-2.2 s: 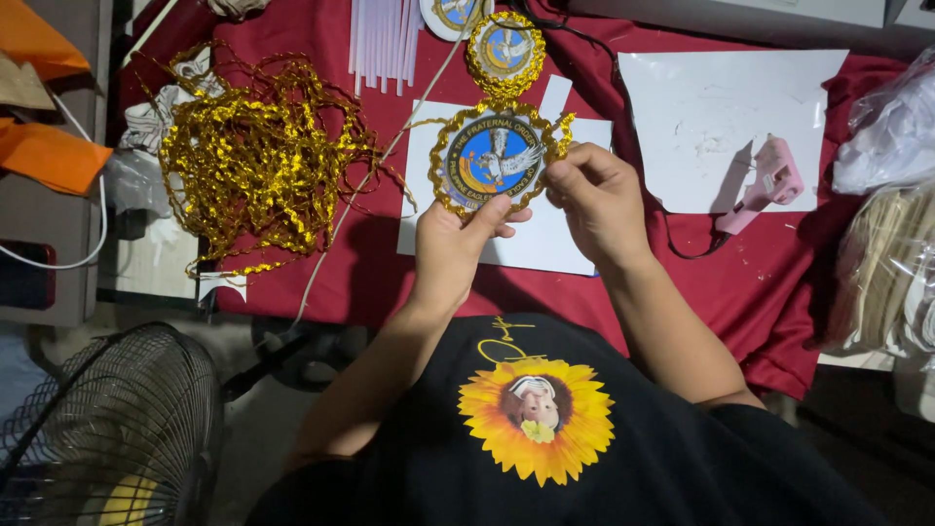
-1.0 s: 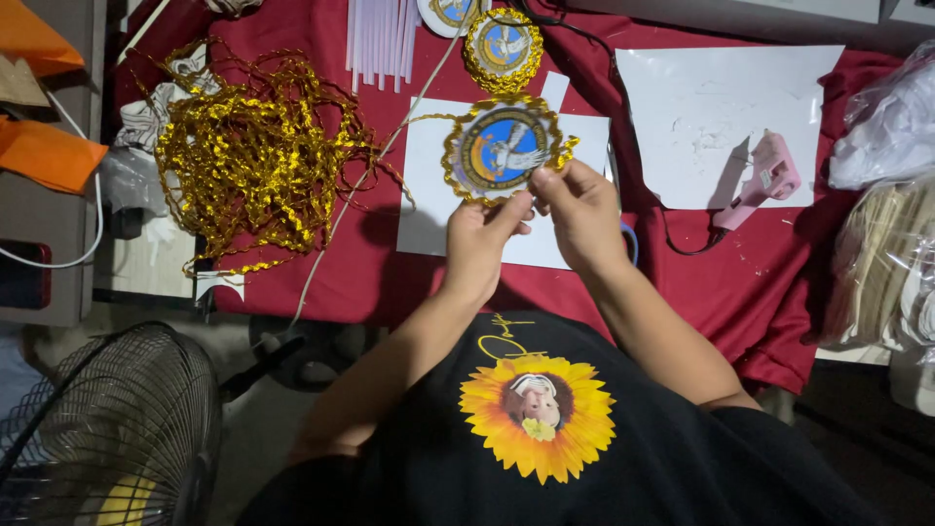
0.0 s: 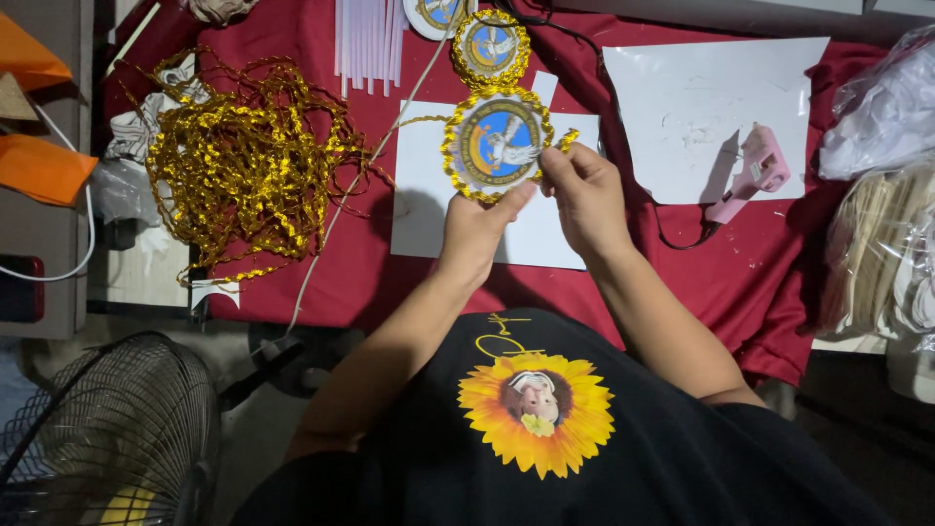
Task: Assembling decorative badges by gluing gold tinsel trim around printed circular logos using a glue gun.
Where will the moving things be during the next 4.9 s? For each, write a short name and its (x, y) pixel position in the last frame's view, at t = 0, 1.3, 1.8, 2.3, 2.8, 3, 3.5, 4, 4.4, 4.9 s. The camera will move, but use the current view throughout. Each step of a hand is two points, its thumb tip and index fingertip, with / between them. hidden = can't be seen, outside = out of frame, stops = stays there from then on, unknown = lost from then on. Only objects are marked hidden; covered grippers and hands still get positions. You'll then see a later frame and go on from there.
round eagle badge with gold trim: (498, 143) (459, 126) (473, 125) (459, 127) (472, 135) (468, 137) (479, 148) (480, 149) (486, 152) (492, 152)
blue-handled scissors: hidden (623, 251) (585, 290) (561, 272) (571, 246) (575, 236) (588, 218) (593, 215) (594, 220) (602, 219)
left hand: (528, 189)/(522, 179) (509, 178)/(504, 154) (515, 179)/(518, 161) (507, 174)/(509, 164) (516, 184)/(517, 166) (523, 195)/(528, 180) (528, 208)/(536, 187) stops
right hand: (550, 155)/(547, 172) (613, 268)/(622, 260) (602, 361)/(550, 299) (536, 338)/(542, 283) (541, 311)/(566, 244) (547, 304)/(574, 233) (557, 285)/(591, 227) (563, 286)/(598, 235) (566, 289)/(595, 232) (585, 285)/(616, 236)

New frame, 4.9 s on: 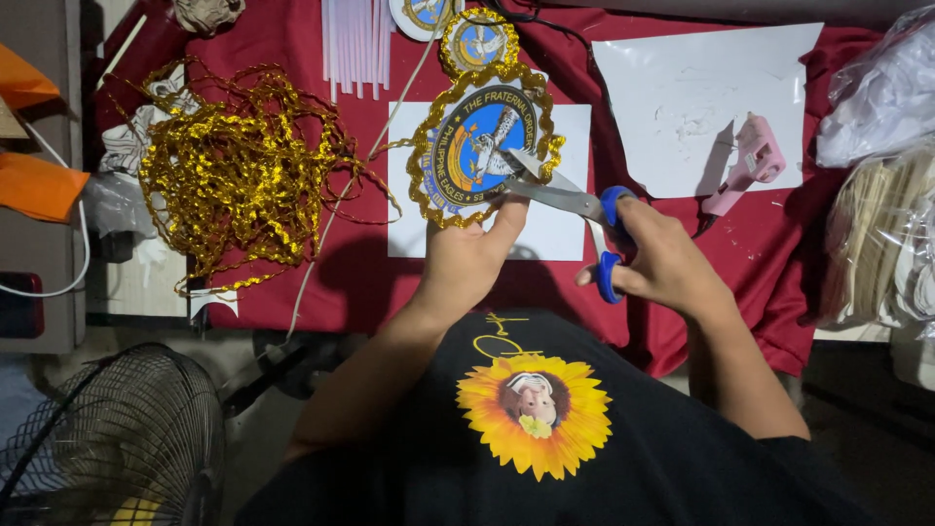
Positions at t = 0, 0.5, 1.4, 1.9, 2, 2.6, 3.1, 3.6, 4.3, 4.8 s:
round eagle badge with gold trim: (482, 145) (488, 141) (497, 143) (501, 145) (502, 145) (514, 150) (484, 129) (502, 145) (521, 144) (529, 141)
blue-handled scissors: (587, 207) (597, 206) (596, 213) (596, 215) (596, 215) (600, 218) (657, 209) (606, 232) (601, 277) (601, 277)
left hand: (525, 199)/(524, 172) (526, 198)/(523, 168) (530, 212)/(523, 190) (531, 219)/(524, 215) (530, 223)/(513, 244) (540, 218)/(538, 200) (518, 194)/(520, 163) (537, 200)/(535, 172) (548, 201)/(551, 192) (550, 192)/(555, 184)
right hand: (585, 276)/(615, 225) (601, 277)/(626, 226) (611, 273)/(630, 225) (606, 280)/(630, 227) (604, 285)/(628, 226) (606, 290)/(631, 225) (625, 252)/(659, 223) (612, 274)/(637, 268) (589, 183)/(572, 194) (591, 186)/(583, 193)

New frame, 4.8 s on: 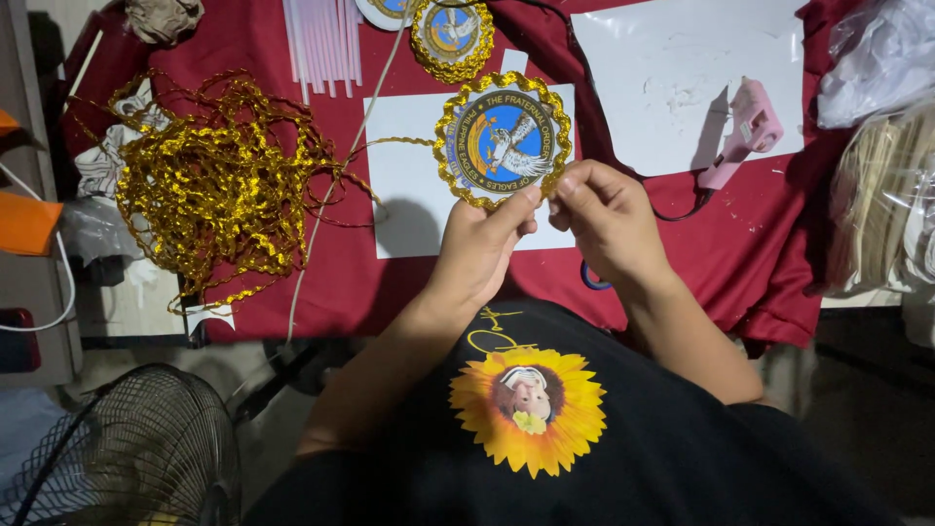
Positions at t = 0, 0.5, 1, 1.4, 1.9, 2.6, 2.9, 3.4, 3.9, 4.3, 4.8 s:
round eagle badge with gold trim: (503, 140) (492, 139) (460, 115) (462, 103) (425, 102) (421, 99) (430, 107) (430, 105) (428, 103) (439, 106) (429, 105)
blue-handled scissors: (590, 273) (600, 220) (611, 215) (607, 244) (541, 218) (528, 239) (526, 241) (522, 241) (516, 249) stops
left hand: (528, 193)/(533, 183) (534, 190)/(530, 161) (507, 174)/(513, 157) (511, 168)/(510, 151) (486, 158)/(494, 137) (480, 131)/(468, 112) (480, 129)/(468, 103) (478, 126)/(463, 102) (479, 127)/(472, 102) stops
right hand: (572, 182)/(564, 189) (589, 263)/(610, 253) (625, 253)/(643, 226) (581, 314)/(587, 251) (510, 289)/(552, 231) (523, 303)/(539, 269) (536, 313)/(544, 284) (532, 306)/(545, 285) (531, 319)/(532, 283) (523, 305)/(541, 285) (521, 303)/(535, 282)

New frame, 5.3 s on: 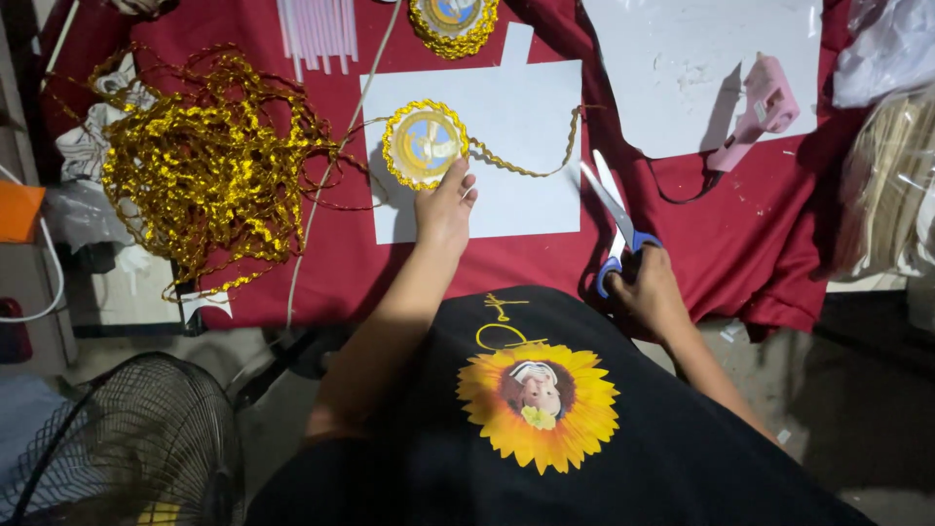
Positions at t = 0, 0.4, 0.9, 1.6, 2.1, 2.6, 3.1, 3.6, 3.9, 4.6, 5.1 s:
round eagle badge with gold trim: (425, 145) (445, 132) (482, 105) (496, 118) stops
blue-handled scissors: (621, 224) (614, 257) stops
pink glue gun: (763, 108) (763, 108) (792, 102) (636, 128) (562, 140) (547, 140) (543, 140) (542, 139) (539, 140) (551, 151) (711, 140)
left hand: (460, 163)/(459, 160) (463, 161)/(467, 166) (483, 134)/(459, 110) (500, 164)/(494, 149) (496, 156)/(495, 152) (495, 156)/(495, 150) (493, 156)/(496, 149) (493, 157)/(495, 149) (493, 158)/(494, 150) (488, 156)/(493, 147) (483, 179)/(497, 156)
right hand: (613, 276)/(639, 250) (714, 167)/(747, 166) (783, 111)/(790, 102) (651, 154)/(642, 148) (575, 159)/(572, 157) (558, 160)/(562, 154) (552, 160)/(558, 154) (552, 158)/(556, 153) (549, 159)/(560, 155) (559, 174)/(566, 161) (718, 159)/(691, 156)

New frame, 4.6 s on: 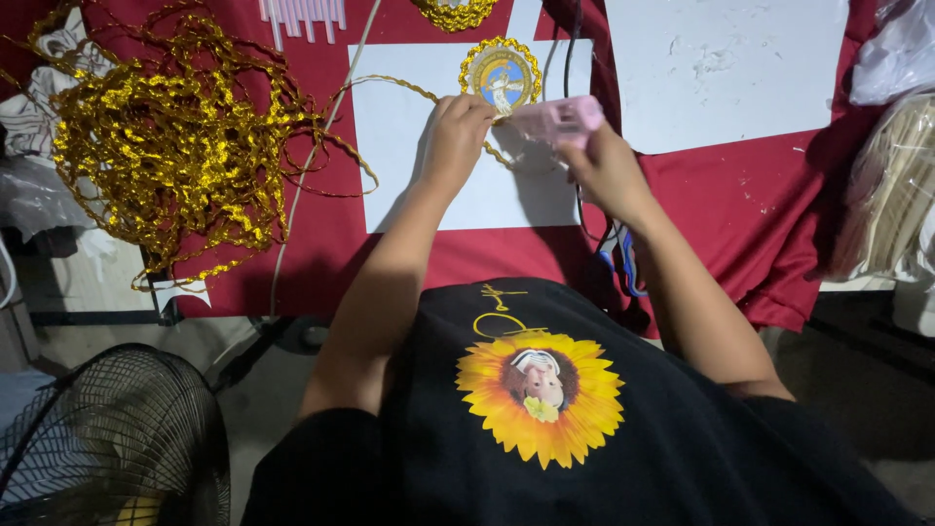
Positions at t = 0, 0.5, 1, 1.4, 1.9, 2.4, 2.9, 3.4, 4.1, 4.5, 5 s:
round eagle badge with gold trim: (500, 79) (502, 81) (508, 90) (507, 88) (507, 87) (517, 127) (539, 108) (525, 136) (519, 135) (516, 131) (508, 130)
pink glue gun: (561, 123) (734, 116) (797, 102) (796, 99) (795, 111) stops
left hand: (487, 122)/(492, 112) (481, 148)/(497, 123) (478, 148)/(497, 125) (475, 125)/(486, 106) (489, 54)/(491, 55) (504, 93)/(491, 64) (512, 108)/(505, 81) (495, 147)/(485, 103) (489, 149)/(471, 101) (486, 151)/(464, 110) (479, 147)/(456, 110)
right hand: (563, 146)/(571, 131) (733, 136)/(703, 130) (766, 115)/(799, 108) (755, 122)/(799, 112) (728, 182)/(719, 192) (532, 192)/(528, 174) (559, 135)/(573, 130) (576, 135)/(577, 130) (569, 117)/(573, 137) (585, 92)/(568, 124) (575, 116)/(566, 109)

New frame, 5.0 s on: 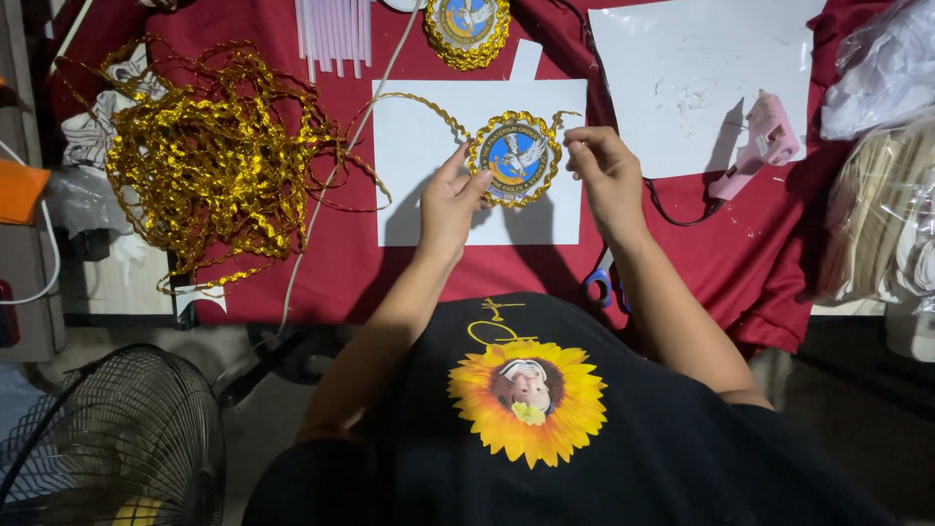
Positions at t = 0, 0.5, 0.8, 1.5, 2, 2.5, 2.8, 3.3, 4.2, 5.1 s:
round eagle badge with gold trim: (514, 159) (516, 159) (518, 160) (525, 162) (560, 117) (476, 38) (471, 25) stops
left hand: (488, 172)/(469, 142) (489, 173)/(469, 139) (492, 175)/(472, 140) (498, 176)/(477, 139) (493, 182)/(491, 183) (429, 204)/(429, 206) (424, 204)/(432, 203) (408, 60)/(400, 52) (420, 6)/outside (430, 18)/outside
right hand: (573, 146)/(566, 141) (572, 148)/(561, 146) (558, 159)/(554, 154) (564, 163)/(559, 158) (589, 140)/(582, 147) (510, 48)/(507, 61) (523, 42)/(513, 49) (569, 150)/(577, 152) (573, 141)/(579, 143) (560, 163)/(563, 161)

